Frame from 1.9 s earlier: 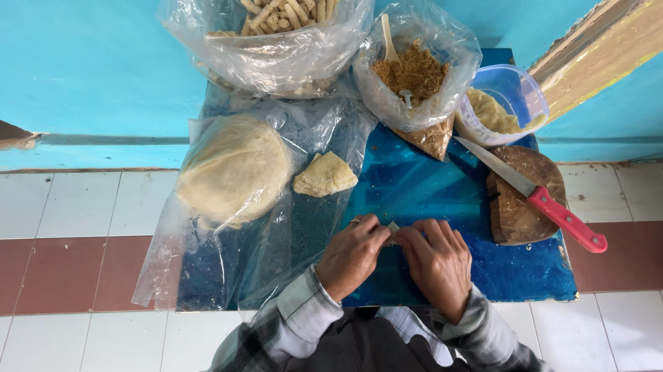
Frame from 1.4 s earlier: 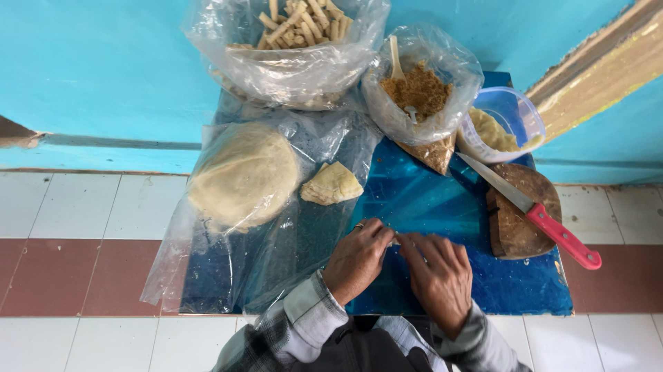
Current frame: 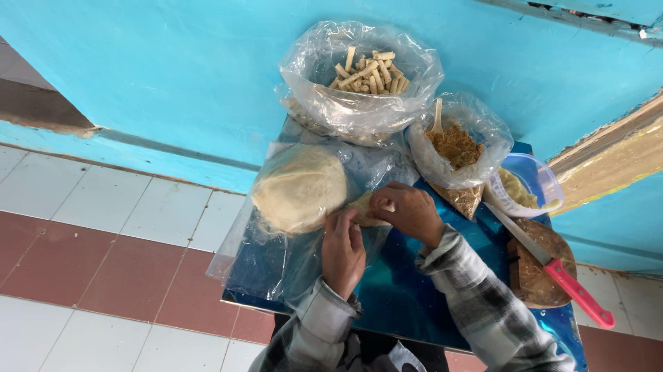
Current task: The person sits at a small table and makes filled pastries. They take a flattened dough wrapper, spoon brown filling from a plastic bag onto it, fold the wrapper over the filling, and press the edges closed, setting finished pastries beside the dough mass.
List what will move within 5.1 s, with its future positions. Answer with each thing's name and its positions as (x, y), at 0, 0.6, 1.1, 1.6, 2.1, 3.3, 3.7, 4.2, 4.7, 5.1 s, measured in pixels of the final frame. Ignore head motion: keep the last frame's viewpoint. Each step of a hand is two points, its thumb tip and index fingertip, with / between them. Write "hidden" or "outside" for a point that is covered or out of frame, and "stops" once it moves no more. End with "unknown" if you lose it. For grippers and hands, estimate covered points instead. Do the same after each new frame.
small dough wrapper pastry: hidden (371, 206) (387, 190) (437, 286) (426, 296) (413, 298) (417, 304) stops
left hand: (356, 225)/(357, 209) (361, 238)/(360, 217) (360, 236)/(359, 217) (421, 289)/(423, 271) (409, 297)/(411, 281) (401, 325)/(402, 307) (404, 334)/(405, 314) stops
right hand: (372, 212)/(375, 206) (377, 200)/(379, 197) (389, 186)/(391, 186) (455, 275)/(441, 271) (450, 288)/(437, 280) (531, 184)/(528, 182) (503, 217)/(512, 212) (473, 298)/(455, 267) (503, 215)/(516, 200) (520, 225)/(520, 205)

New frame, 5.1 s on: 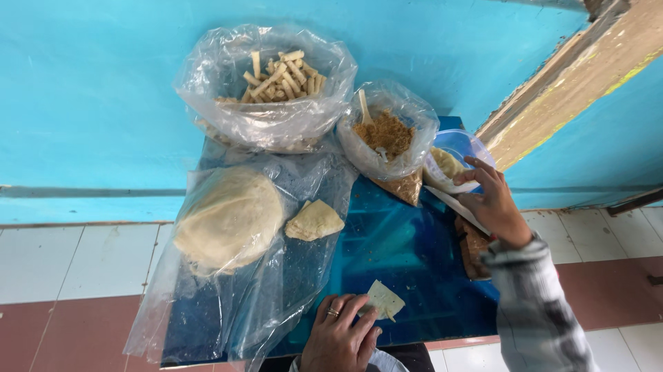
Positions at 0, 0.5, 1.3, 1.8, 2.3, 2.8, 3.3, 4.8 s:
small white plastic spoon: (365, 109) (365, 109) (365, 109) (365, 109) (371, 113) (375, 130) (386, 129) (392, 126)
left hand: (377, 332)/(374, 312) (376, 332)/(373, 312) (377, 332)/(372, 312) (373, 326)/(371, 310) (379, 319)/(373, 310) (377, 318)/(371, 307) (371, 321)/(367, 308) (356, 312)/(357, 302)
right hand: (460, 197)/(456, 178) (402, 307)/(375, 284) (419, 295)/(404, 280) (401, 141)/(396, 131) (367, 104)/(371, 96) (386, 107)/(380, 118) (400, 101)/(398, 103) (412, 115)/(406, 114)

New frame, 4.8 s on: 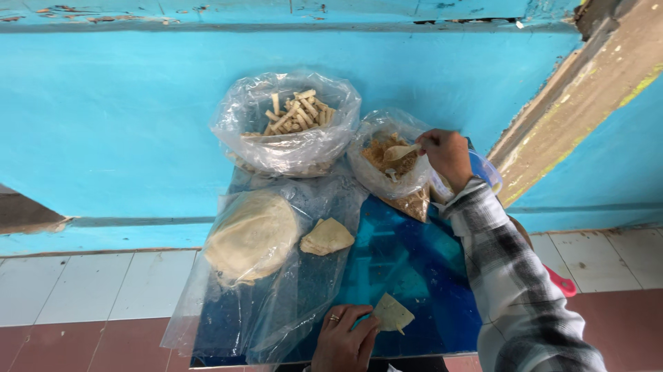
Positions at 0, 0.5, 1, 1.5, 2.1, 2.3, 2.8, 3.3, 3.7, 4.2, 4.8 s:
small white plastic spoon: (404, 151) (415, 202) (401, 295) (398, 298) (411, 153) (403, 157) (385, 167) stops
small dough wrapper pastry: (392, 313) (389, 310) (386, 298) (386, 297) (388, 303) (390, 305) (388, 302) (386, 295) (384, 296) (381, 286) (382, 286)
left hand: (374, 332)/(375, 322) (367, 316)/(370, 307) (388, 297)/(381, 272) (381, 307)/(376, 288) (378, 311)/(383, 305) (375, 310)/(380, 303) (373, 310)/(365, 310) (377, 308)/(372, 291) (378, 314)/(379, 297) (371, 293)/(373, 292) (378, 289)/(373, 281)
right hand: (423, 139)/(418, 139) (449, 196)/(438, 195) (429, 289)/(418, 281) (431, 303)/(420, 294) (433, 160)/(422, 150) (403, 156)/(383, 144) (409, 307)/(416, 297) (402, 299)/(408, 292) (399, 304)/(402, 292) (390, 300)/(384, 290) (387, 308)/(387, 296)

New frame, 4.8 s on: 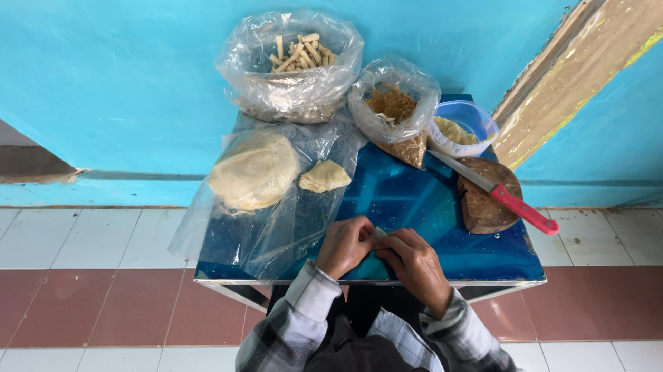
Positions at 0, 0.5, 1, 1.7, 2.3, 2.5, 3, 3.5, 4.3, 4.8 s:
small dough wrapper pastry: (377, 237) (375, 237) (376, 235) (379, 238) (381, 220) (377, 177) hidden hidden hidden hidden
left hand: (374, 241)/(370, 233) (373, 242)/(371, 240) (375, 244)/(372, 236) (375, 239)/(375, 238) (355, 212)/(361, 204) (352, 212)/(359, 204) (322, 213)/(316, 200) (339, 206)/(335, 181) (319, 195)/(315, 178) (326, 200)/(321, 177)
right hand: (381, 255)/(381, 244) (383, 240)/(383, 233) (377, 236)/(382, 233) (386, 244)/(386, 236) (382, 238)/(384, 213) (377, 182)/(378, 170) (338, 186)/(338, 178) (343, 158)/(344, 159) (330, 177)/(333, 168) (333, 164)/(336, 157)

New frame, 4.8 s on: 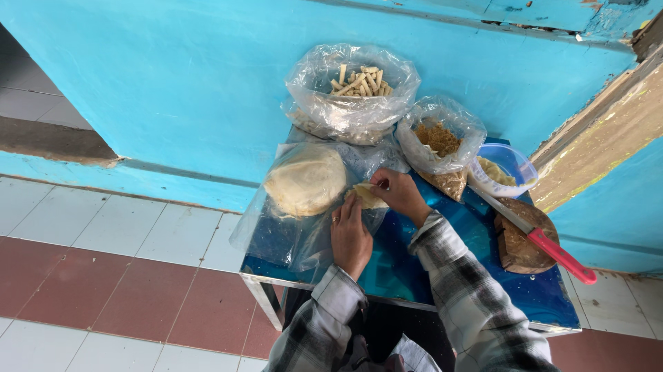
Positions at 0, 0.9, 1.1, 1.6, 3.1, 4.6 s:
small dough wrapper pastry: hidden (377, 190) (386, 188) (402, 197) (422, 280) (416, 273)
left hand: (359, 222)/(358, 199) (364, 201)/(366, 186) (362, 202)/(363, 191) (378, 198)/(383, 199) (397, 294)/(401, 287) (396, 285)/(399, 279)
right hand: (369, 188)/(372, 182) (384, 179)/(385, 178) (399, 185)/(398, 185) (418, 198)/(416, 197) (505, 188)/(505, 173) (448, 284)/(419, 266)

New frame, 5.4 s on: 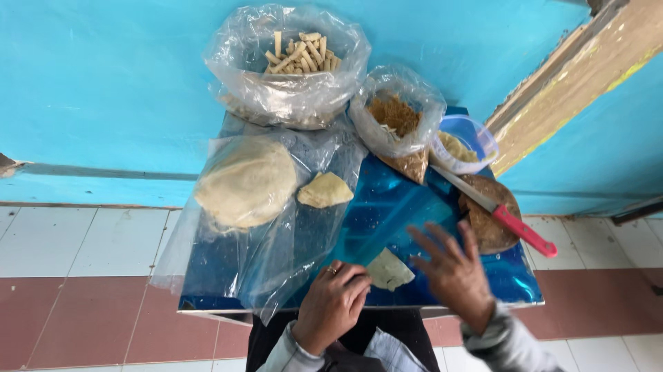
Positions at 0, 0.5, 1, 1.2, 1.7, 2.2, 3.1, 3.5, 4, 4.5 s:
small white plastic spoon: (388, 129) (389, 128) (390, 127) (390, 124) (410, 118) (396, 249) (395, 258) (398, 260) (404, 267) (406, 272)
small dough wrapper pastry: (388, 271) (389, 278) (390, 284) (387, 283) (384, 274) (380, 264) (379, 262) (379, 264) (386, 271) (389, 277)
left hand: (367, 289)/(368, 284) (366, 300)/(367, 294) (368, 308)/(369, 302) (365, 304)/(366, 299) (361, 292)/(365, 284) (370, 253)/(368, 226) (375, 261)/(377, 231) (366, 263)/(369, 242) (374, 280)/(375, 275) (373, 285)/(375, 278)
right hand: (430, 259)/(408, 248) (383, 137)/(381, 134) (401, 120)/(396, 118) (397, 118)/(393, 114) (432, 118)/(426, 114) (416, 244)/(407, 239) (415, 264)/(406, 256) (420, 264)/(412, 257) (433, 279)/(424, 271) (440, 287)/(429, 280)

